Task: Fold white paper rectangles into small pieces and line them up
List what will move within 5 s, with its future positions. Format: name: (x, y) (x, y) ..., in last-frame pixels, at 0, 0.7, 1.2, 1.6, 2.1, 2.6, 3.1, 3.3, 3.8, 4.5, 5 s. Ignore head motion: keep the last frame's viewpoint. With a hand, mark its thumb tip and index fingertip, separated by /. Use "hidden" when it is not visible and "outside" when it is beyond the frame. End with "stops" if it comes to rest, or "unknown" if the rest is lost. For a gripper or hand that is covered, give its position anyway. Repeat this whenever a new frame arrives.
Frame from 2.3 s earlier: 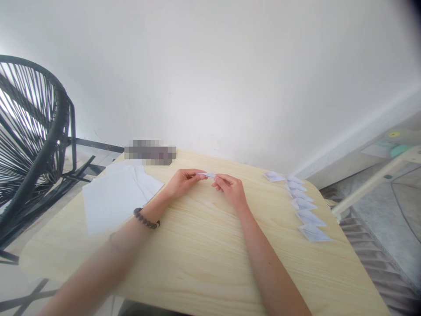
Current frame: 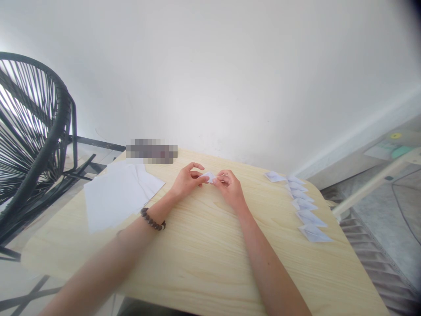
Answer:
folded white paper: (210, 177) (207, 181) (204, 185) (205, 185) (207, 183) (206, 183) (206, 183) (206, 184) (211, 186) (212, 180) (212, 181)
left hand: (209, 178)/(205, 171) (209, 178)/(208, 181) (208, 180)/(208, 184) (209, 179)/(208, 183) (210, 178)/(209, 182) (209, 178)/(209, 183) (209, 179)/(209, 183) (208, 177)/(209, 183) (211, 183)/(212, 188) (213, 191)/(214, 189) (214, 191)/(216, 185)
right hand: (216, 180)/(218, 177) (213, 183)/(212, 187) (213, 184)/(217, 195) (213, 184)/(218, 194) (214, 183)/(218, 193) (214, 183)/(217, 194) (214, 183)/(217, 194) (216, 182)/(218, 192) (220, 179)/(222, 189) (218, 180)/(219, 190) (221, 178)/(223, 191)

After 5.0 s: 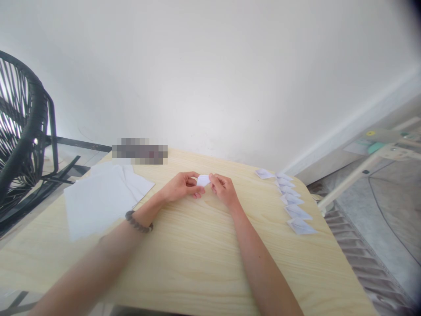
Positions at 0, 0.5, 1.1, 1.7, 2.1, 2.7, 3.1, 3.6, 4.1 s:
left hand: (205, 190)/(207, 184) (201, 180)/(205, 176) (200, 179)/(202, 179) (200, 177)/(201, 178) (195, 175)/(196, 175) (195, 180)/(198, 181) (196, 182)/(199, 181) stops
right hand: (212, 177)/(214, 190) (212, 175)/(208, 177) (207, 180)/(204, 179) (210, 177)/(206, 178) (209, 178)/(204, 176) (210, 183)/(202, 181) (205, 184)/(199, 182) (202, 184)/(199, 183) (200, 186)/(200, 183)

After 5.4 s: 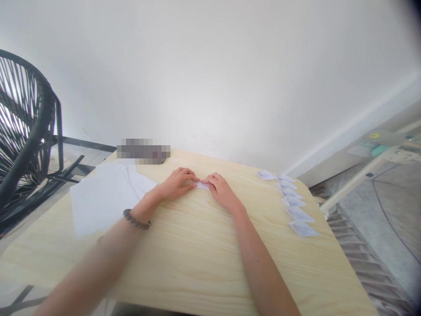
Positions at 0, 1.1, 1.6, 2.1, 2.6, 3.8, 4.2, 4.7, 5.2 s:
left hand: (196, 185)/(201, 182) (199, 186)/(202, 179) (199, 183)/(201, 181) (199, 186)/(202, 179) (199, 183)/(199, 176) (201, 182)/(204, 178) (202, 179)/(204, 177) stops
right hand: (209, 184)/(201, 183) (205, 184)/(203, 179) (205, 184)/(201, 177) (205, 184)/(202, 180) (207, 184)/(203, 178) (213, 181)/(211, 170) (207, 186)/(207, 186) (206, 183)/(207, 187) (210, 182)/(208, 179)

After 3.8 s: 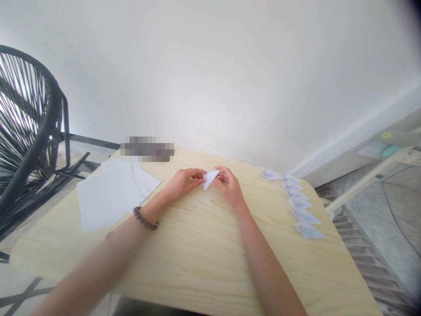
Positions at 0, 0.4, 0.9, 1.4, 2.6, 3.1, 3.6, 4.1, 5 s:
left hand: (205, 180)/(208, 177) (206, 178)/(208, 176) (208, 177)/(211, 183) (208, 178)/(211, 175) (208, 175)/(208, 176) (208, 178)/(208, 175) (210, 185)/(209, 186) (210, 183)/(208, 189) (209, 182)/(207, 191)
right hand: (217, 180)/(215, 169) (211, 184)/(211, 185) (209, 182)/(211, 186) (214, 181)/(212, 177) (214, 176)/(212, 180) stops

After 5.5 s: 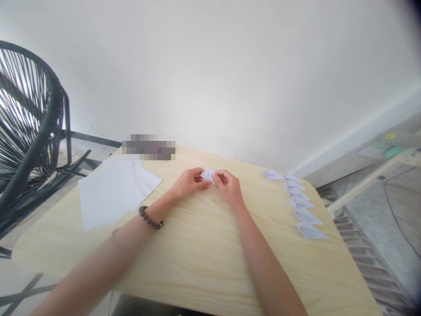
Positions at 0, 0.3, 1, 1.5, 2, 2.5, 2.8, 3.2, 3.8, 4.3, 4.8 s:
left hand: (212, 183)/(211, 179) (211, 183)/(210, 182) (211, 184)/(211, 184) (210, 184)/(211, 188) (210, 184)/(211, 188) (209, 185)/(210, 186) (212, 183)/(210, 186) (211, 183)/(210, 187) (211, 181)/(210, 182) (211, 182)/(210, 179) (210, 174)/(212, 176)

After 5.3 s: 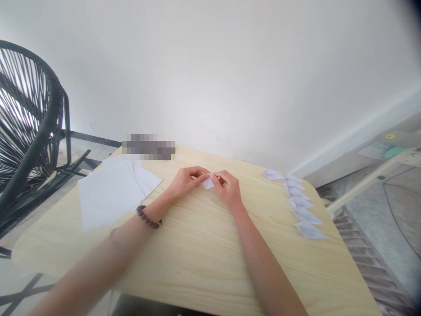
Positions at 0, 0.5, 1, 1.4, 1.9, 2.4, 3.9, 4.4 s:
folded white paper: (209, 182) (209, 178) (209, 174) (210, 175) (211, 172) (210, 173) (209, 175) (208, 176)
left hand: (209, 176)/(210, 176) (206, 171)/(207, 172) (199, 167)/(204, 166) (209, 185)/(210, 181) (206, 176)/(206, 173) (207, 175)/(205, 172) (207, 176)/(210, 176) (206, 175)/(209, 175)
right hand: (214, 178)/(210, 179) (218, 175)/(215, 176) (225, 171)/(220, 170) (223, 173)/(218, 171) (222, 173)/(218, 170) (218, 174)/(216, 174) (214, 178)/(209, 176) (214, 177)/(210, 176)

